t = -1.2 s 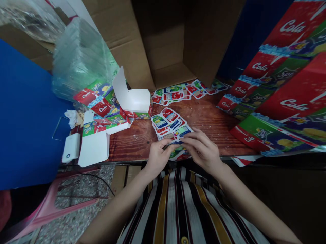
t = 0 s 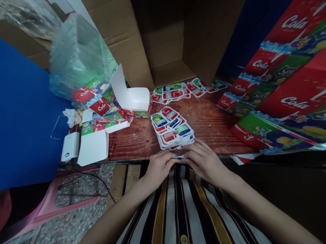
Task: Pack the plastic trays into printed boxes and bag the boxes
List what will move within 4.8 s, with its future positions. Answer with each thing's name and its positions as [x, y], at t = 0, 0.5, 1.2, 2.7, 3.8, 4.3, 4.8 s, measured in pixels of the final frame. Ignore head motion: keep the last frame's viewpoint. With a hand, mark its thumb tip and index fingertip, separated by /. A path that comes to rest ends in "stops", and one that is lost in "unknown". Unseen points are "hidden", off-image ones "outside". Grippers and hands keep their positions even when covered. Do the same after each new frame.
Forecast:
Cola and Sprite twin sachet: [178, 157] [181, 163] [183, 164] [189, 159] hidden hidden hidden
left hand: [177, 158]/[179, 159] [179, 163]/[182, 163] [181, 166]/[183, 165] [182, 156]/[183, 155] [182, 142]/[178, 136] [170, 145]/[169, 135] [170, 143]/[170, 134]
right hand: [185, 159]/[185, 160] [187, 164]/[185, 165] [191, 167]/[186, 166] [194, 165]/[198, 146] unknown

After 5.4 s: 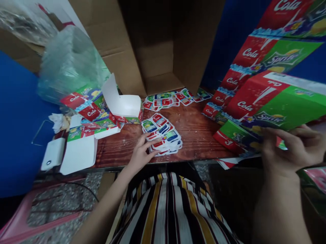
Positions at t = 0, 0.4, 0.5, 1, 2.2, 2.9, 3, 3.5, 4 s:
Cola and Sprite twin sachet: [165, 140] [165, 140] [165, 140] [164, 139] [176, 151] [169, 157] [168, 157] [171, 164] [175, 171]
left hand: [158, 150]/[159, 141] [158, 149]/[159, 141] [158, 148]/[158, 141] [157, 147]/[157, 142] [173, 166]/[168, 142] [171, 159]/[169, 156] [171, 159]/[169, 157] [167, 165]/[171, 163] [170, 170]/[176, 172]
right hand: [264, 129]/[270, 131] [260, 135]/[267, 134] [232, 140]/[239, 139] [170, 148]/[167, 145] [191, 145]/[187, 146] [174, 153]/[171, 150] [174, 155]/[171, 152] [180, 167]/[177, 168] [184, 172]/[179, 175]

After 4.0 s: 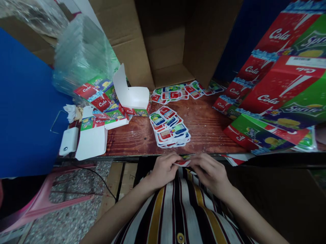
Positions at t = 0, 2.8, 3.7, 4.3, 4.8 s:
Cola and Sprite twin sachet: hidden hidden [173, 92] [166, 103] [156, 107]
left hand: [178, 162]/[185, 163] [158, 119]/[158, 115] [160, 117]/[163, 116] [158, 107]/[159, 107] [155, 124]/[162, 121]
right hand: [193, 164]/[189, 167] [211, 126]/[210, 123] [176, 93]/[171, 91] [176, 101]/[172, 103] [172, 98]/[168, 97]

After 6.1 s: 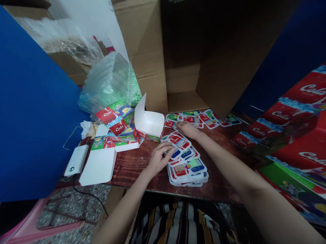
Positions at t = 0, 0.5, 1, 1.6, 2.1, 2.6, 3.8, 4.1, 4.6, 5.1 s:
open printed box with white interior: [149, 125] [152, 122] [159, 120] [158, 124] stops
Cola and Sprite twin sachet: [172, 122] [185, 121] [193, 145] [181, 158] [178, 164] [175, 144] [175, 150] [175, 151] hidden hidden
left hand: [173, 151]/[176, 149] [169, 145]/[164, 135] [185, 145]/[177, 132] [176, 155]/[172, 151] [172, 155]/[171, 150] [166, 146]/[173, 143] [165, 156]/[170, 150] [163, 162]/[172, 149] [167, 161]/[174, 150] [169, 167]/[172, 149]
right hand: [177, 128]/[177, 127] [197, 115]/[195, 116] [198, 125]/[199, 127] [191, 155]/[189, 151] [186, 155]/[184, 150] [187, 139]/[179, 138] [192, 149]/[185, 149] [193, 151]/[186, 149] [194, 161]/[185, 148] [193, 152]/[184, 148]

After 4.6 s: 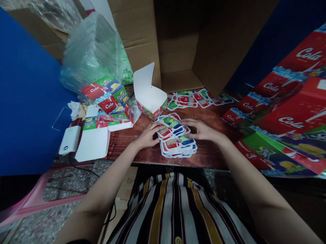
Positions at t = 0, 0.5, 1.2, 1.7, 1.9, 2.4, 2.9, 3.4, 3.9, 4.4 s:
stack of Cola and Sprite sachets: [177, 138] [177, 139] [179, 141] [181, 143] [180, 143] [179, 142] [182, 144] [180, 137] [180, 136] [180, 139]
left hand: [160, 138]/[167, 127] [161, 142]/[165, 126] [163, 147]/[170, 133] [169, 134]/[164, 131] [173, 136]/[164, 127] [178, 141]/[172, 135] [178, 146]/[174, 137] [175, 146]/[171, 133] [175, 145]/[164, 124] [175, 150]/[167, 132]
right hand: [185, 136]/[178, 124] [185, 128]/[176, 125] [193, 137]/[184, 135] [191, 142]/[184, 137] [186, 136]/[187, 137] [182, 140]/[185, 130] [184, 146]/[185, 133] [184, 147]/[190, 125] [180, 148]/[188, 118] [180, 150]/[187, 129]

